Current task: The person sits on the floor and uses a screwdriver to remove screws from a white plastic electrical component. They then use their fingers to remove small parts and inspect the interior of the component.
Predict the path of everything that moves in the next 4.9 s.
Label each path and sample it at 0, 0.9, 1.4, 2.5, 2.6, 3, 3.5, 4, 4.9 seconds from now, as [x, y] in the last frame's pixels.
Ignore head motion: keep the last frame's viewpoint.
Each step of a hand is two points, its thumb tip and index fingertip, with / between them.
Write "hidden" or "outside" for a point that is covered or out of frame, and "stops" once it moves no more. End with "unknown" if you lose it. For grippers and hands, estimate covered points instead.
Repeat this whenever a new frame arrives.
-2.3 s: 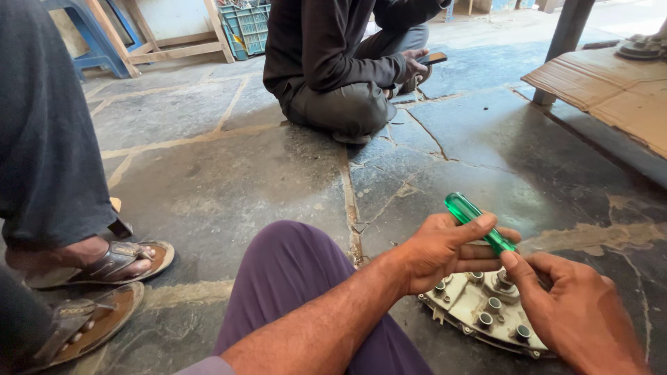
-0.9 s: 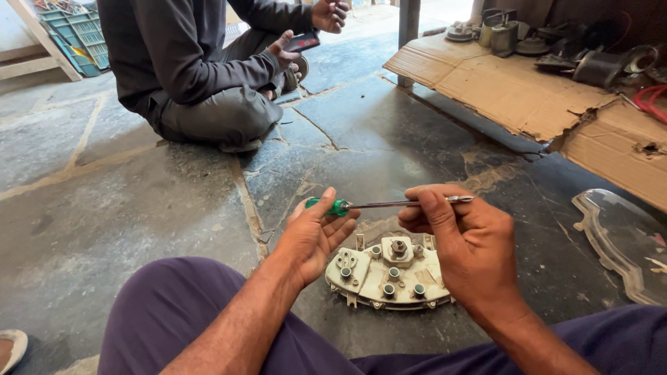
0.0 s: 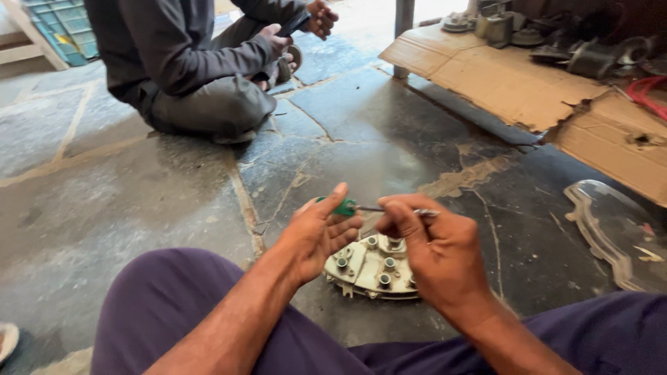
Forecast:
green-handled screwdriver: [363, 208] [453, 207] [442, 215] [452, 192] [453, 190] [455, 192] [466, 191] hidden hidden
white plastic instrument cluster housing: [384, 268] [397, 267] [397, 269] [399, 271] [397, 270] [403, 271] [407, 272] [403, 271] [396, 267]
left hand: [342, 187]/[345, 202] [367, 259]/[353, 234] [366, 260]/[366, 239] [391, 254]/[387, 233] [389, 255]/[389, 238] [392, 252]/[390, 237] [399, 255]/[393, 244] [390, 252]/[388, 242] [390, 252]/[378, 229]
right hand: [394, 210]/[380, 207] [440, 223]/[446, 207] [437, 228]/[446, 204] unknown

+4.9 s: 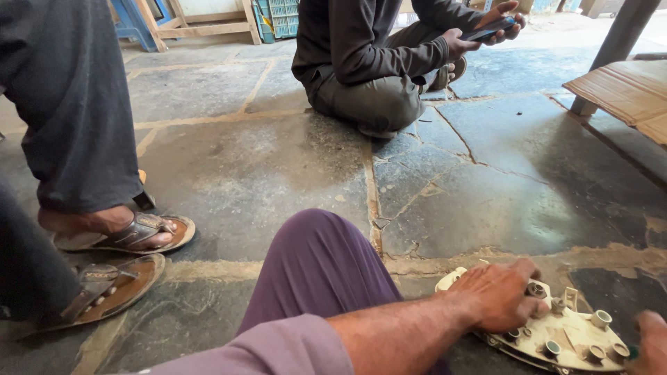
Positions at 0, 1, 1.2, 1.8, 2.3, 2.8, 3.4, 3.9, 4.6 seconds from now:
white plastic instrument cluster housing: [541, 327] [533, 320] [536, 323] [536, 316] [561, 323] [565, 319] [566, 311] [581, 319] [527, 254]
left hand: [548, 307]/[533, 277] [508, 288]/[468, 280] [513, 291]/[466, 273] [511, 283]/[475, 285] [537, 284]/[487, 266] [540, 289]/[497, 265] [546, 290]/[503, 265] [544, 290]/[505, 260] [529, 230]/[499, 205]
right hand: [596, 283]/[616, 282] [540, 287]/[574, 311] [547, 290]/[576, 307] [546, 285]/[579, 302] [576, 282]/[612, 320] [584, 290]/[607, 330] [584, 291]/[603, 322] [629, 287]/[646, 314] [640, 296]/[664, 307]

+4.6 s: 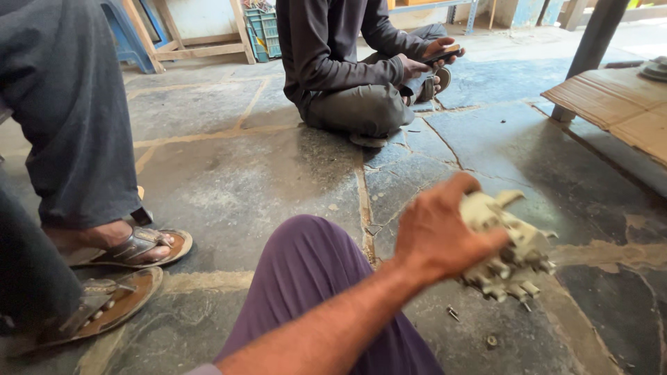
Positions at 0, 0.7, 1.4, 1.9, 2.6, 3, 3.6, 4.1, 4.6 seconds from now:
green-handled screwdriver: hidden [635, 258] [607, 248] [589, 243] [582, 248] [631, 248] [643, 245] [649, 241] [648, 242]
white plastic instrument cluster housing: [500, 248] [442, 235] [452, 237] [450, 234] [457, 233] [463, 229] stops
left hand: [501, 225]/[475, 204] [440, 199]/[415, 182] [448, 197]/[425, 181] [448, 198]/[423, 180] [454, 195]/[429, 176] [456, 192]/[431, 173] [455, 199]/[426, 173] [457, 201]/[428, 175] [458, 201]/[431, 179]
right hand: [614, 290]/[637, 300] outside [663, 234]/outside [631, 233]/outside [610, 237]/[666, 227] outside outside stops

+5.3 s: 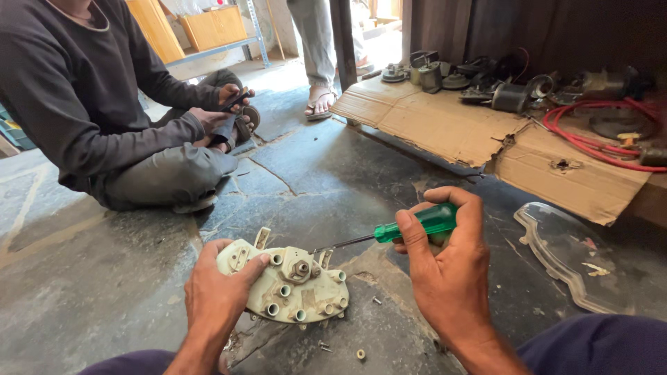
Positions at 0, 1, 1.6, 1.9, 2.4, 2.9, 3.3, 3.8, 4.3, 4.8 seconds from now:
green-handled screwdriver: [386, 233] [385, 231] [381, 230] [380, 232] [370, 236] [356, 245] [350, 248] [341, 255] [340, 255] [335, 255]
left hand: [264, 258]/[233, 247] [265, 256]/[233, 247] [264, 257]/[228, 244] [277, 258]/[224, 244] [282, 266]/[222, 248] [287, 269]/[223, 242] [290, 272]/[229, 237] [289, 275]/[232, 237] [288, 278]/[230, 234] [284, 278]/[225, 232]
right hand: [402, 216]/[429, 197] [401, 216]/[423, 202] [399, 216]/[422, 200] [397, 216]/[419, 201] [386, 221]/[409, 206] [373, 232]/[395, 215] [362, 238]/[385, 217] [353, 245]/[379, 223] [355, 243]/[380, 223] [354, 238]/[378, 219]

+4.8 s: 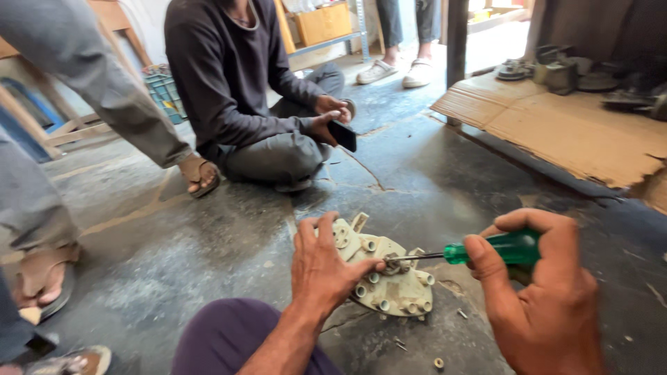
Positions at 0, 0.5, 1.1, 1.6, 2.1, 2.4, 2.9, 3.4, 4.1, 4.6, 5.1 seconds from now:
green-handled screwdriver: [454, 253] [449, 253] [442, 257] [440, 257] [437, 257] [445, 257] [441, 263] [478, 258] [476, 246] [533, 243] [518, 246]
right hand: [480, 240]/[511, 226] [473, 241]/[506, 225] [463, 245]/[497, 225] [459, 248]/[494, 230] [455, 244]/[490, 230] [461, 237]/[488, 242] [457, 239]/[482, 250] [514, 255]/[520, 240] [505, 237]/[515, 229] [583, 216]/[570, 237] [578, 227]/[558, 238]

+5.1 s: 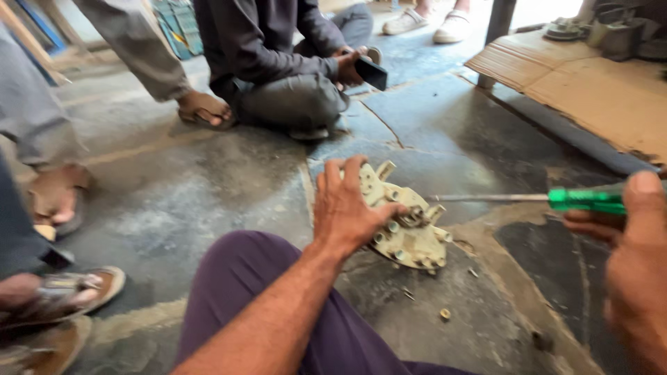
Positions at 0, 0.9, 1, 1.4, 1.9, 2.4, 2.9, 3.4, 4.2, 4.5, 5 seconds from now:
green-handled screwdriver: [559, 199] [508, 208] [499, 207] [490, 211] [469, 203] [496, 205] [487, 192] [491, 188] [514, 186] [511, 175] [508, 155]
white plastic instrument cluster housing: [396, 221] [407, 219] [404, 218] [404, 219] [391, 217] [400, 224] [396, 222] [400, 222] [403, 223] [407, 225] [416, 229]
left hand: [402, 209]/[362, 160] [412, 221]/[377, 159] [412, 223]/[376, 161] [412, 222]/[376, 161] [396, 213]/[356, 157] [392, 202]/[366, 166] [385, 190]/[364, 166] [385, 189]/[365, 166] [391, 196]/[343, 158] [396, 198]/[365, 177] [404, 201]/[381, 175]
right hand: [634, 178]/[606, 191] [543, 193]/[584, 177] [530, 193]/[569, 178] [505, 197]/[546, 185] [497, 178]/[520, 178] [523, 187]/[532, 195] [523, 209]/[511, 196] [504, 197]/[512, 190] [628, 119]/[617, 112] [635, 110]/[599, 106] [593, 68]/[558, 90]

